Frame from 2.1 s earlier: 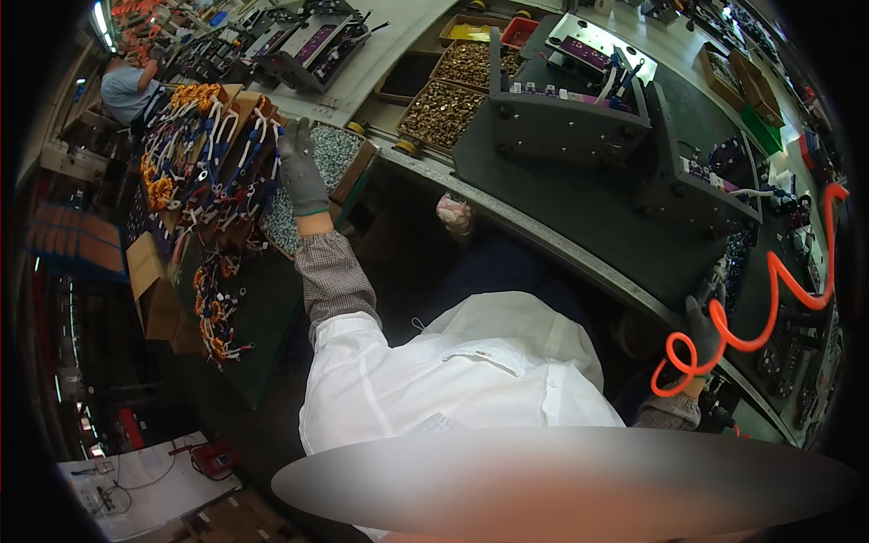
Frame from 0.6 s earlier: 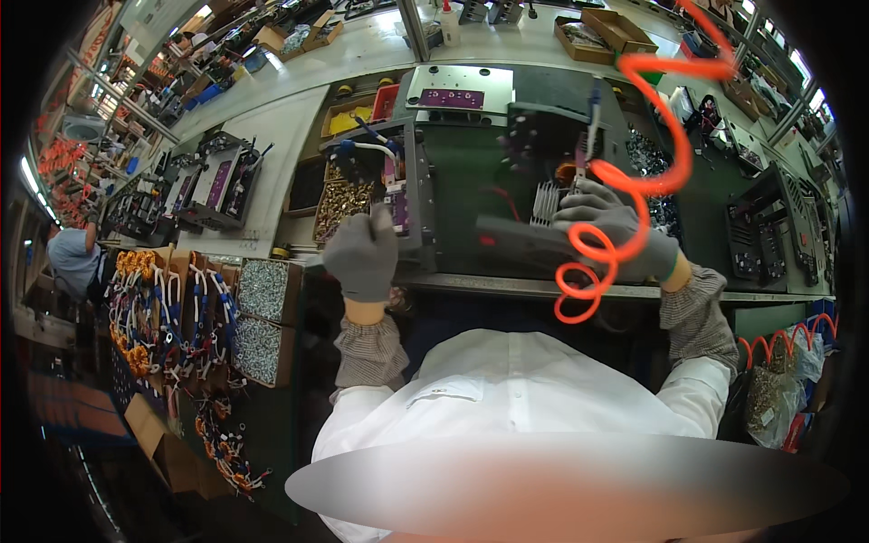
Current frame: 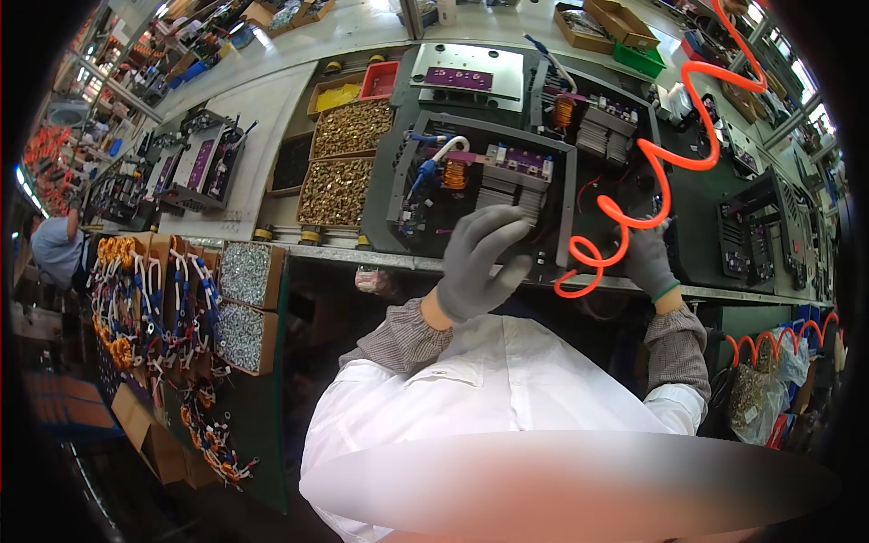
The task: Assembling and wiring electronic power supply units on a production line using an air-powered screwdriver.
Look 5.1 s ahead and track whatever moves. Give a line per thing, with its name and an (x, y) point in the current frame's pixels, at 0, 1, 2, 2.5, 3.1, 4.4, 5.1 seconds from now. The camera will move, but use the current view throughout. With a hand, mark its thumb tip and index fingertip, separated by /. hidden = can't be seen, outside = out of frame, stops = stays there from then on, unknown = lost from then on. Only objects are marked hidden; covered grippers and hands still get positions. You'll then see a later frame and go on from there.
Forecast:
pneumatic screwdriver with orange hose: (638, 224) (655, 208) (703, 253) (668, 223) (627, 241) (509, 67) (684, 188)
left hand: (520, 248)/(510, 216) (313, 180)/(313, 175) (313, 179)/(308, 179) (387, 229)/(422, 236) (458, 184)/(493, 199) (345, 199)/(362, 179) (487, 186)/(515, 182)
right hand: (630, 250)/(617, 223) (616, 215)/(646, 189) (666, 243)/(689, 200) (671, 239)/(708, 154) (583, 258)/(612, 185) (472, 98)/(474, 73) (649, 187)/(666, 120)

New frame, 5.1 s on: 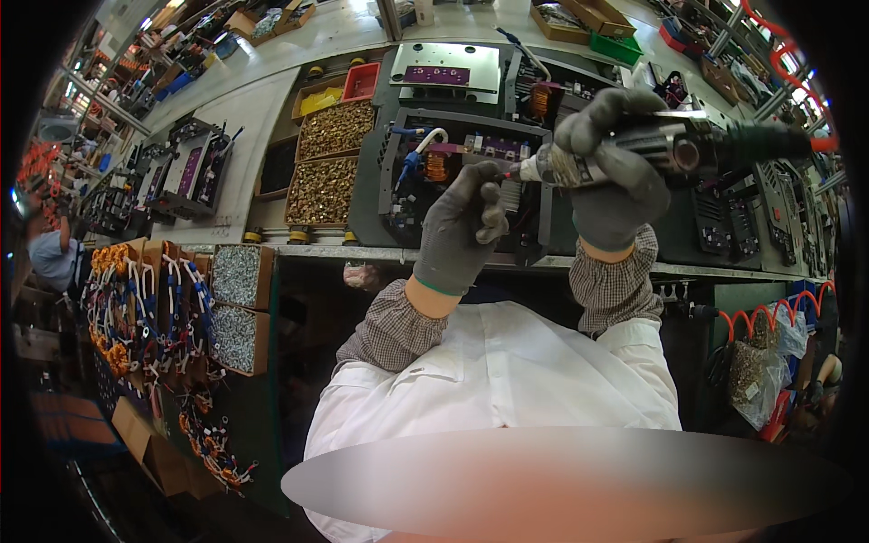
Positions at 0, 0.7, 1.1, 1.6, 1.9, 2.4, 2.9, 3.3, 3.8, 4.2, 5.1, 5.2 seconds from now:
dark open power supply chassis: (462, 170) (462, 170) (462, 170) (463, 179) (460, 186) (449, 193) (465, 182) stops
pneumatic screwdriver with orange hose: (652, 149) (700, 150) (676, 100) (614, 24) (614, 24) (584, 25) (592, 22) (634, 52) (660, 200) (650, 203) (657, 213) (675, 207)
left hand: (463, 170)/(490, 165) (542, 117)/(569, 118) (538, 98)/(564, 102) (514, 116)/(492, 128) (514, 116)/(492, 129) (515, 116)/(495, 130) (457, 188)/(448, 167) (389, 199)/(382, 189) (344, 163)/(339, 158) (334, 139)/(331, 128) (294, 121)/(299, 120) (291, 129)/(298, 127)
right hand: (617, 153)/(627, 87) (685, 160)/(715, 111) (653, 103)/(676, 58) (593, 33)/(590, 12) (591, 32)/(589, 15) (563, 32)/(562, 22) (574, 31)/(570, 24) (609, 54)/(608, 35) (630, 199)/(637, 177) (624, 200)/(636, 182) (619, 203)/(632, 179) (650, 204)/(670, 170)

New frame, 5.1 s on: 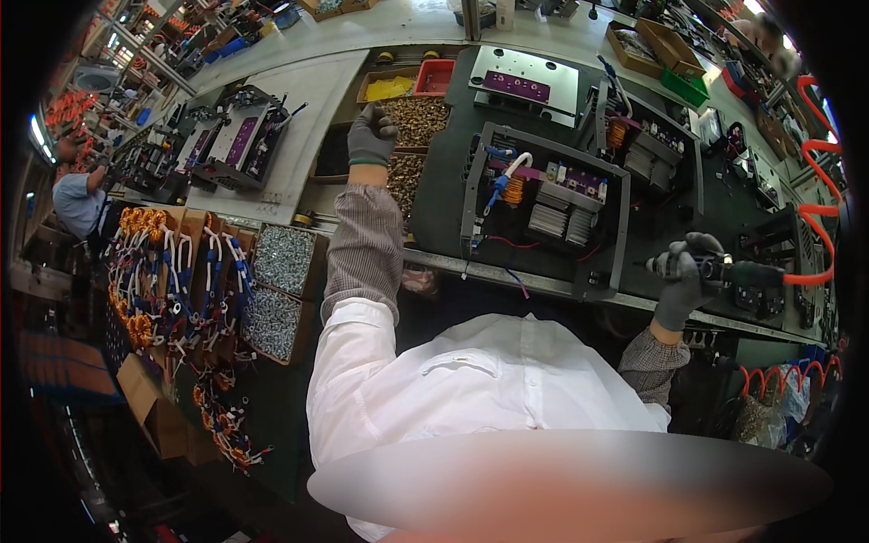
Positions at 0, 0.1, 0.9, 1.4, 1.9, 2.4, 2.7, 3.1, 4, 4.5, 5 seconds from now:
pneumatic screwdriver with orange hose: (713, 271) (732, 273) (690, 309) (708, 301) (726, 299) (733, 196) (713, 176) (706, 176) (669, 124) (655, 114) (713, 147)
white cable with blue-sleeved terminal: (508, 172) (508, 172) (508, 172) (508, 172) (540, 138) (561, 133) (561, 137) (568, 168) (570, 165) stops
small brass screw: hidden hidden (539, 246) (574, 228) (604, 216) (611, 121) (601, 116) hidden hidden hidden hidden
left hand: (362, 107)/(368, 107) (364, 117)/(373, 116) (517, 227)/(541, 239) (533, 276)/(532, 273) (541, 144)/(534, 135) (560, 144)/(542, 154) (562, 149)/(542, 158) (559, 168)/(537, 158) (571, 162)/(545, 139) (542, 155)/(521, 137) (539, 185)/(553, 184)
right hand: (682, 255)/(697, 235) (712, 265)/(735, 238) (677, 321)/(735, 281) (690, 306)/(746, 274) (724, 301)/(765, 268) (700, 165)/(732, 145) (707, 167)/(699, 109) (694, 170)/(677, 128) (640, 123)/(643, 99) (616, 120)/(621, 96) (680, 140)/(683, 99)

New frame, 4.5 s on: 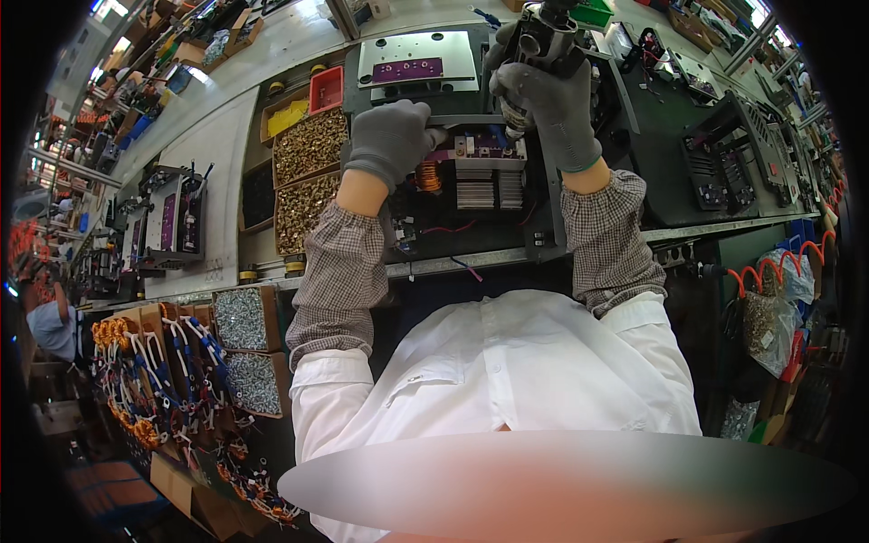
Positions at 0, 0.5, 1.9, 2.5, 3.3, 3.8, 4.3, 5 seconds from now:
pneumatic screwdriver with orange hose: (540, 48) (612, 60) (676, 181) (610, 103) (581, 77) (487, 35) (464, 39) (508, 40)
white cable with blue-sleeved terminal: (383, 118) (383, 118) (383, 118) (454, 128) (461, 138) (464, 134) (455, 133) (465, 136)
left hand: (444, 132)/(418, 121) (447, 164)/(463, 157) (408, 159)/(397, 149) (453, 138)/(441, 130) (455, 127)/(430, 118) (452, 121)/(427, 121) (440, 112)/(425, 102) (457, 125)/(433, 122)
right hand: (498, 70)/(497, 43) (570, 66)/(559, 20) (663, 175)/(702, 122) (613, 87)/(613, 72) (532, 87)/(529, 54) (456, 62)/(453, 38) (441, 64)/(440, 46) (474, 62)/(472, 37)

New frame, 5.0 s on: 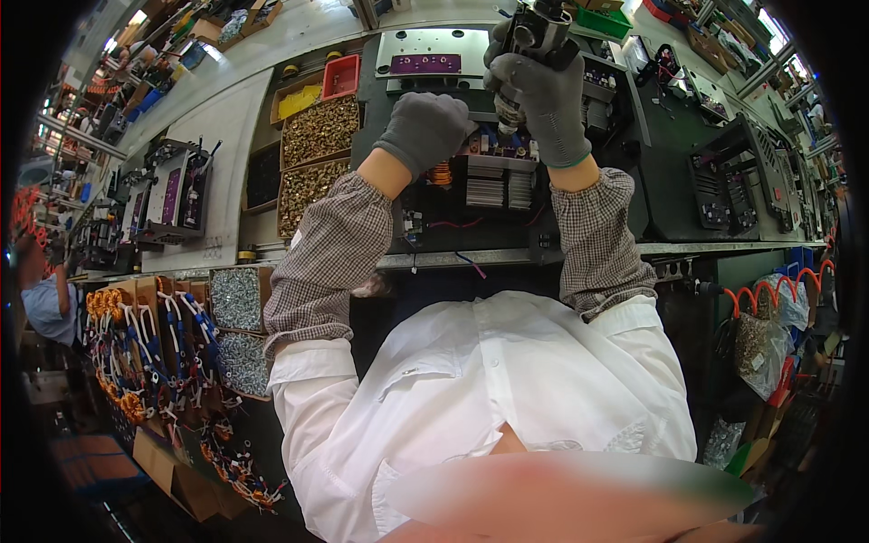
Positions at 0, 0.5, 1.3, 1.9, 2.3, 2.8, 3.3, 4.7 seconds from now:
pneumatic screwdriver with orange hose: (530, 43) (528, 44) (528, 32) (549, 38) (609, 26) (700, 154) (638, 176) (629, 171)
white cable with blue-sleeved terminal: (477, 134) (477, 133) (456, 124) stops
left hand: (470, 123)/(446, 117) (471, 124)/(451, 110) (486, 97)/(491, 75) (494, 144)/(496, 131) (500, 141)/(499, 131) (491, 139)/(497, 139) (497, 140)/(495, 141) (302, 66)/(315, 58)
right hand: (494, 61)/(494, 37) (488, 62)/(489, 35) (493, 49)/(498, 31) (504, 50)/(508, 16) (575, 35)/outside (675, 152)/(688, 113) (598, 174)/(614, 151) (639, 172)/(632, 147)

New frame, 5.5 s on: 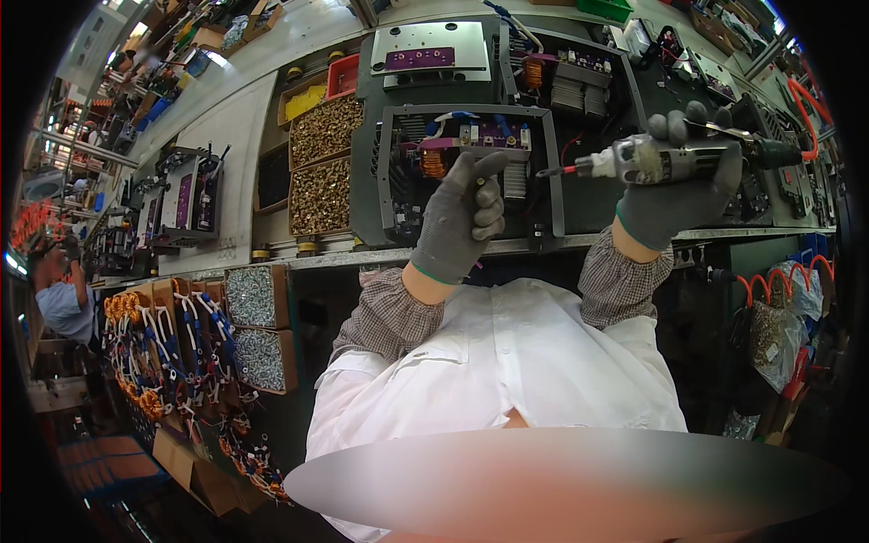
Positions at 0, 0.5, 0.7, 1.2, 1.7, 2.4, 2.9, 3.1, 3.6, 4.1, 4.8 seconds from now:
pneumatic screwdriver with orange hose: (679, 159) (643, 179) (642, 191) (635, 75) (612, 54) (555, 62) (540, 48) (534, 45) (610, 36) (707, 176) (733, 136)
white cable with blue-sleeved terminal: (458, 117) (458, 117) (458, 117) (459, 117) (471, 120) (473, 130) (471, 129) (472, 128) hidden hidden hidden
small brass screw: (481, 181) (484, 150) (486, 137) (489, 103) (476, 117) hidden hidden hidden hidden hidden hidden
left hand: (469, 162)/(502, 161) (452, 167)/(490, 168) (448, 162)/(488, 164) (461, 122)/(444, 107) (450, 121)/(444, 120) (457, 124)/(449, 124) (467, 118)/(441, 109) (465, 115)/(442, 109) (426, 106)/(446, 97) (512, 123)/(543, 139) (552, 61)/(549, 62)
right hand: (741, 172)/(726, 117) (669, 173)/(679, 113) (643, 183)/(680, 127) (620, 55)/(610, 34) (601, 36)/(585, 21) (519, 64)/(514, 28) (499, 64)/(497, 31) (484, 64)/(487, 35) (594, 18)/(572, 0) (694, 170)/(738, 128) (738, 133)/(768, 120)

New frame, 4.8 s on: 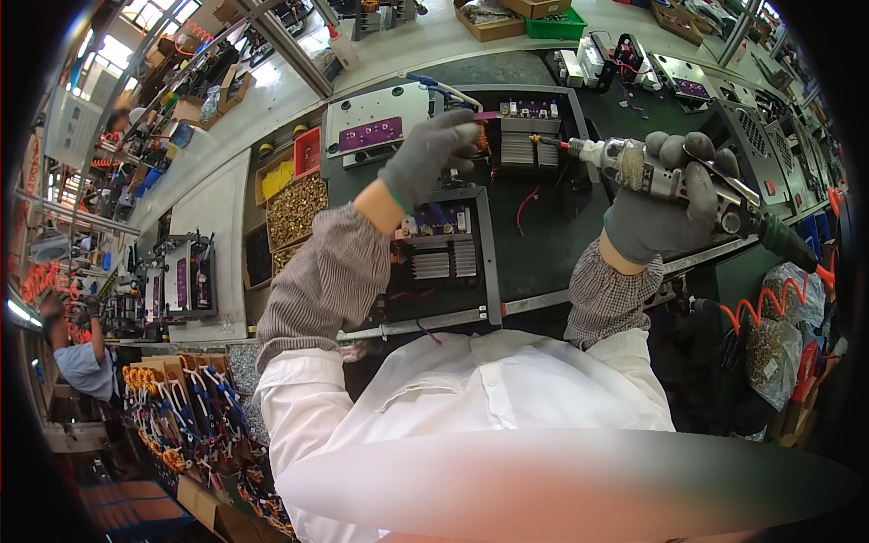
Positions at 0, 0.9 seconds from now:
pneumatic screwdriver with orange hose: (686, 187) (677, 110)
white cable with blue-sleeved terminal: (445, 90) (513, 81)
left hand: (479, 128)/(483, 124) (511, 90)/(508, 84)
right hand: (693, 180)/(733, 155) (662, 84)/(691, 71)

